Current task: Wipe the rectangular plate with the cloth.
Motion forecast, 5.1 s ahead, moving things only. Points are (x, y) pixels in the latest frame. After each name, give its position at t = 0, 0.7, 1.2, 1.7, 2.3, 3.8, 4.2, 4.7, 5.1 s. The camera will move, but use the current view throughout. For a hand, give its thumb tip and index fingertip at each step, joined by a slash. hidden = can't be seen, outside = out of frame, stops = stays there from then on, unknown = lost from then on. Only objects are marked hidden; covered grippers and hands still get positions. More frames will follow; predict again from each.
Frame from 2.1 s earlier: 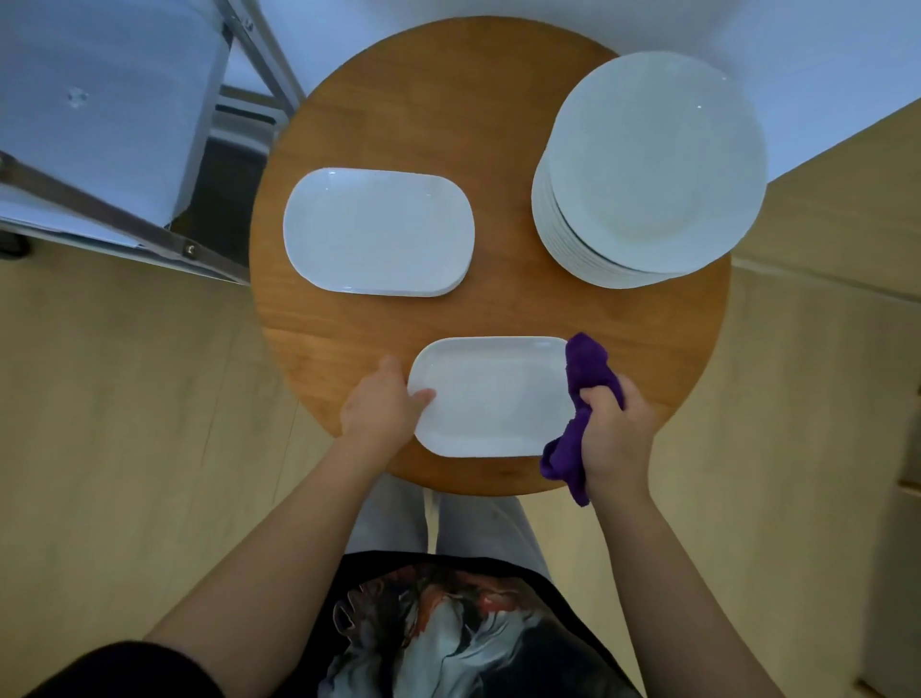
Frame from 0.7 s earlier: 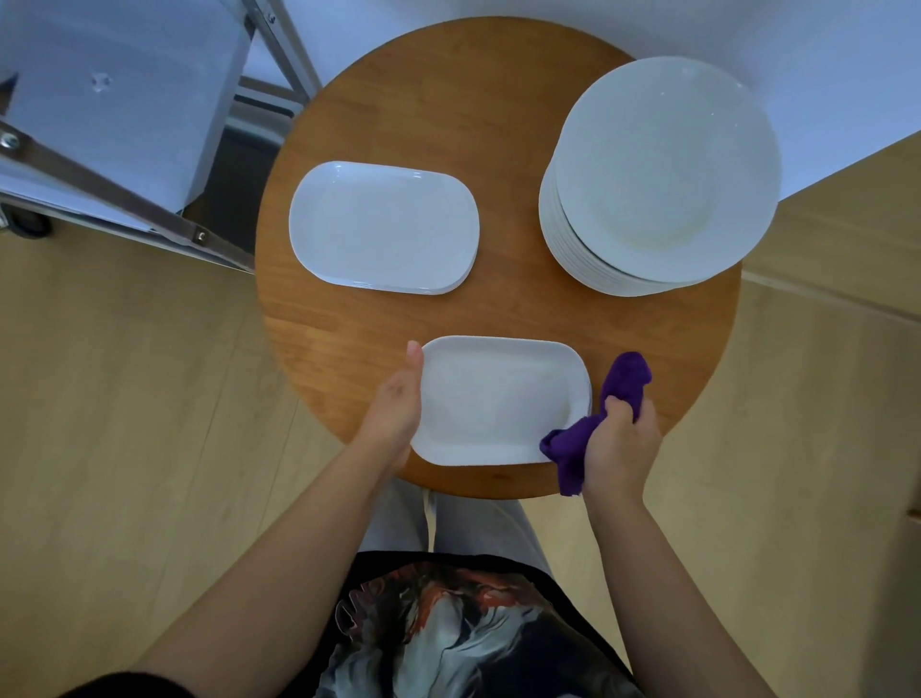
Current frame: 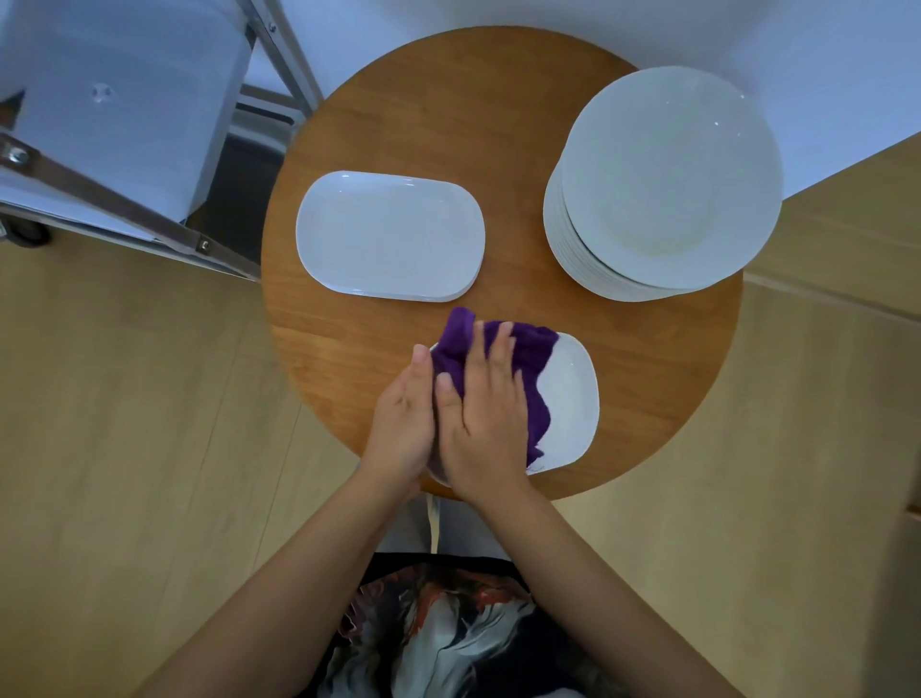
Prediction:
purple cloth: (499, 367) (484, 399) (595, 424) (425, 315) (245, 317) (746, 39) (556, 160) (492, 141) (578, 159)
white rectangular plate: (515, 406) (527, 356) (527, 370) (474, 321) (368, 420) outside (511, 30) (376, 143) outside
left hand: (418, 339)/(465, 350) (392, 307)/(453, 336) (351, 241)/(400, 272) (227, 65)/(383, 198) unknown
right hand: (444, 368)/(475, 314) (423, 446)/(432, 410) (555, 473)/(553, 426) (445, 246)/(411, 143) (40, 138)/outside unknown

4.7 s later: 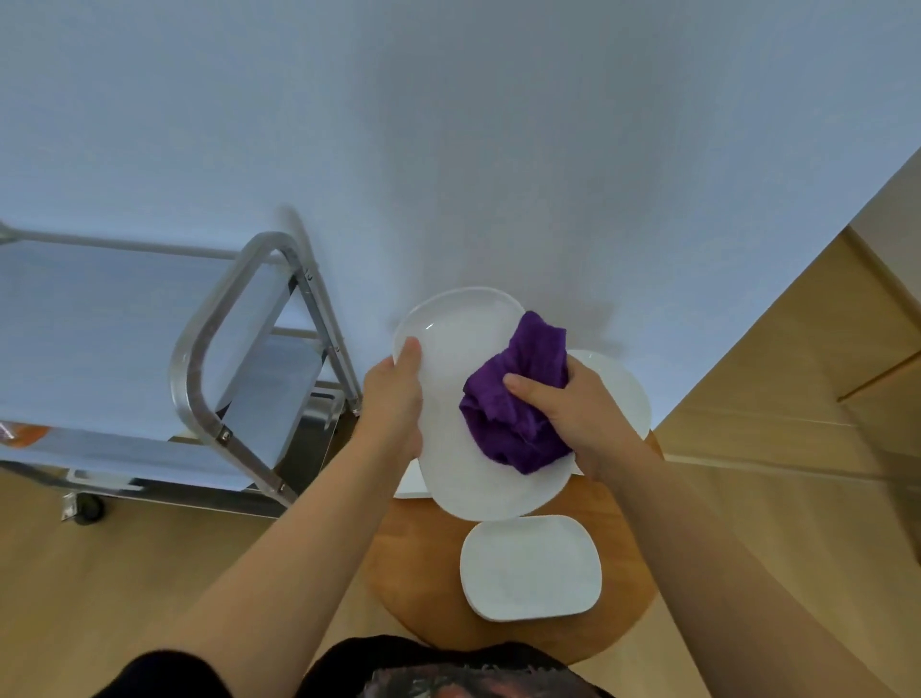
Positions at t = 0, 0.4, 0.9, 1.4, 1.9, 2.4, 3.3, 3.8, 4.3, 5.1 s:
purple cloth: (515, 399) (537, 399) (562, 457) (583, 473) (593, 389) (461, 396) (547, 456) (575, 302) (428, 453) (507, 493)
white rectangular plate: (482, 403) (471, 359) (491, 431) (500, 438) (488, 409) (476, 400) (496, 390) (471, 387) (433, 384) (426, 470)
left hand: (412, 335)/(424, 355) (384, 339)/(395, 350) (431, 376)/(425, 314) (474, 417)/(466, 416) (436, 362)/(459, 382) (430, 366)/(451, 388) (488, 402)/(452, 357) (411, 368)/(436, 365) (385, 377)/(409, 380) (415, 491)/(422, 498)
right hand: (498, 370)/(518, 350) (543, 373)/(573, 373) (541, 455)/(532, 450) (547, 458)/(559, 436) (575, 389)/(588, 383) (436, 424)/(452, 374) (532, 431)/(542, 399) (548, 316)/(554, 311) (434, 481)/(427, 459) (510, 477)/(511, 469)

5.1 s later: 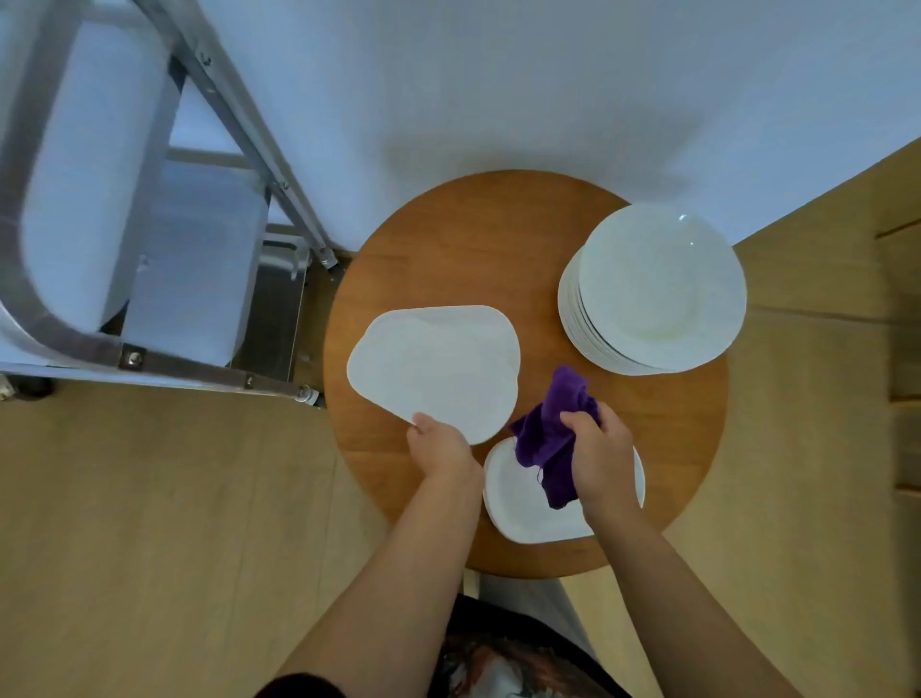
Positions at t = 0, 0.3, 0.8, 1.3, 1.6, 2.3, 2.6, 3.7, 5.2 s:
purple cloth: (554, 432) (562, 427) (625, 474) (646, 507) (688, 491) (601, 440) (569, 492) (630, 469) (667, 539)
white rectangular plate: (433, 377) (444, 361) (439, 354) stops
white rectangular plate: (558, 491) (558, 491) (561, 479) (566, 488) (576, 502) (627, 507) (627, 491) (589, 499) (601, 481)
left hand: (423, 414)/(431, 413) (469, 405)/(476, 408) (491, 479)/(473, 497) (490, 488)/(484, 495) (510, 452)/(520, 469) (538, 456)/(548, 517) (527, 455)/(572, 462) (500, 430)/(531, 445) (563, 513)/(549, 475)
right hand: (559, 410)/(560, 399) (564, 406)/(563, 397) (632, 455)/(632, 452) (652, 495)/(653, 489) (673, 487)/(696, 489) (578, 460)/(582, 424) (546, 520)/(536, 468) (627, 503)/(627, 477) (656, 471)/(634, 446)

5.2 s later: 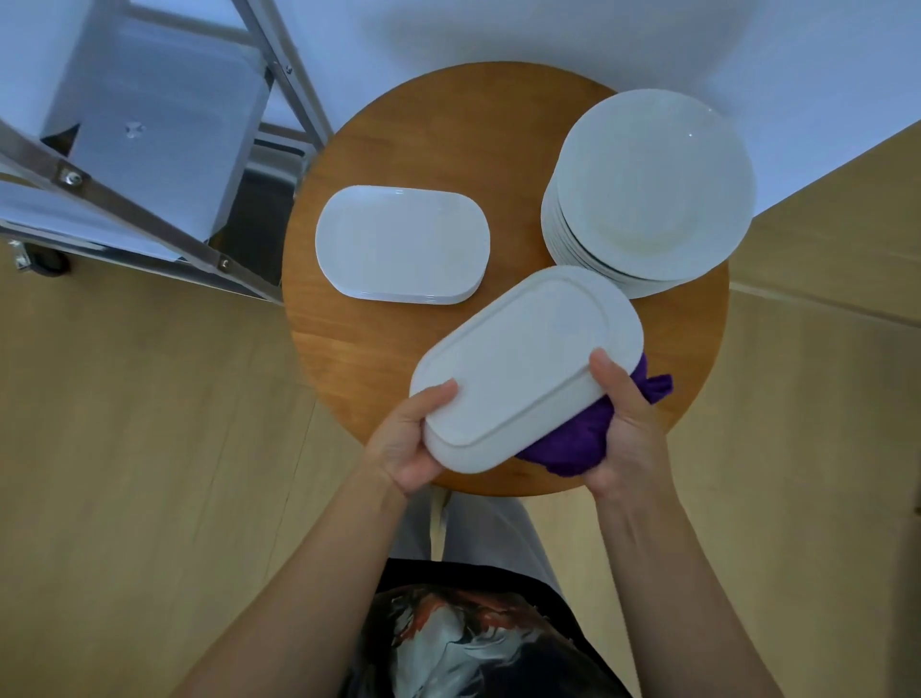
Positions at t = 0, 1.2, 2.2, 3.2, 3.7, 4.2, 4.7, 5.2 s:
purple cloth: (583, 435) (578, 392) (627, 347) (581, 391) (587, 266) (482, 312) (546, 354) (528, 347)
white rectangular plate: (527, 368) (479, 404) (535, 347) (497, 319) (496, 337) (461, 293) (475, 299) (444, 274)
left hand: (471, 387)/(481, 367) (454, 404)/(488, 368) (512, 384)/(511, 345) (497, 309)/(486, 303) (454, 279)/(509, 302) (411, 223)/(458, 243) (490, 349)/(486, 307) (351, 279)/(344, 269)
right hand: (581, 353)/(572, 337) (548, 443)/(522, 360) (604, 321)/(608, 308) (522, 369)/(611, 349) (562, 282)/(582, 222) (464, 346)/(464, 282) (550, 237)/(536, 272) (522, 298)/(523, 288)

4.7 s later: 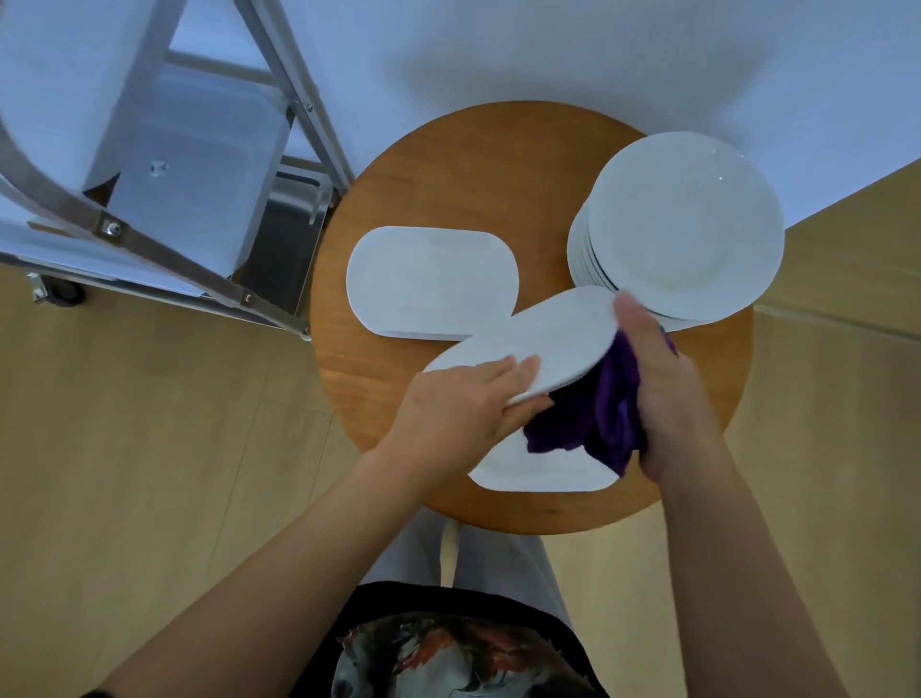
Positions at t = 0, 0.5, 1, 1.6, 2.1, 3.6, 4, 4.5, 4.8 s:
purple cloth: (597, 407) (569, 391) (511, 350) (544, 367) (644, 440) (571, 359) (470, 364) (487, 397) (549, 423)
white rectangular plate: (521, 350) (479, 316) (426, 285) stops
white rectangular plate: (544, 461) (544, 461) (544, 461) (544, 461) (538, 438) (503, 381) (509, 376) (520, 374) (481, 390)
left hand: (539, 402)/(530, 356) (387, 322)/(378, 311) (360, 296)/(358, 298) (371, 322)/(347, 318) (468, 431)/(450, 438) (423, 333)/(459, 332) (388, 320)/(441, 335) (406, 299)/(452, 325) (402, 295)/(427, 323)
right hand: (605, 296)/(579, 321) (560, 342)/(562, 333) (511, 294)/(520, 302) (550, 338)/(554, 333) (654, 422)/(663, 425) (493, 372)/(559, 297) (414, 411)/(419, 329) (454, 487)/(431, 415) (539, 536)/(506, 443)

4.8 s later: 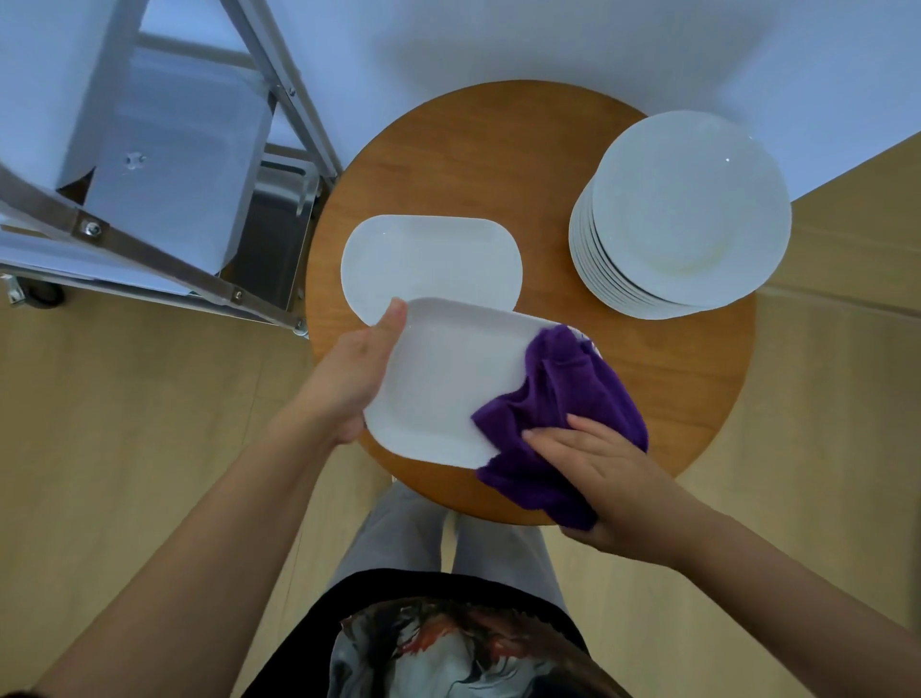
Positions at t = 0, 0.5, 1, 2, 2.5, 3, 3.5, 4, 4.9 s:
purple cloth: (560, 417) (581, 375) (560, 418) (588, 405) (553, 294) (504, 394) (594, 376) (469, 378) (521, 353)
white rectangular plate: (489, 386) (503, 338) (498, 390) (521, 330) (537, 381) (503, 330) (512, 362) (448, 363) (490, 368)
left hand: (408, 292)/(432, 319) (413, 302)/(429, 306) (458, 366)/(482, 373) (471, 334)/(510, 320) (526, 351)/(557, 369) (432, 311)/(483, 332) (443, 346)/(490, 345) (446, 298)/(440, 311) (427, 315)/(448, 303)
right hand: (554, 531)/(518, 439) (543, 399)/(549, 394) (566, 477)/(516, 442) (577, 352)/(574, 341) (529, 349)/(538, 237) (450, 467)/(479, 355) (567, 340)/(592, 303) (471, 426)/(457, 362) (472, 353)/(494, 321)

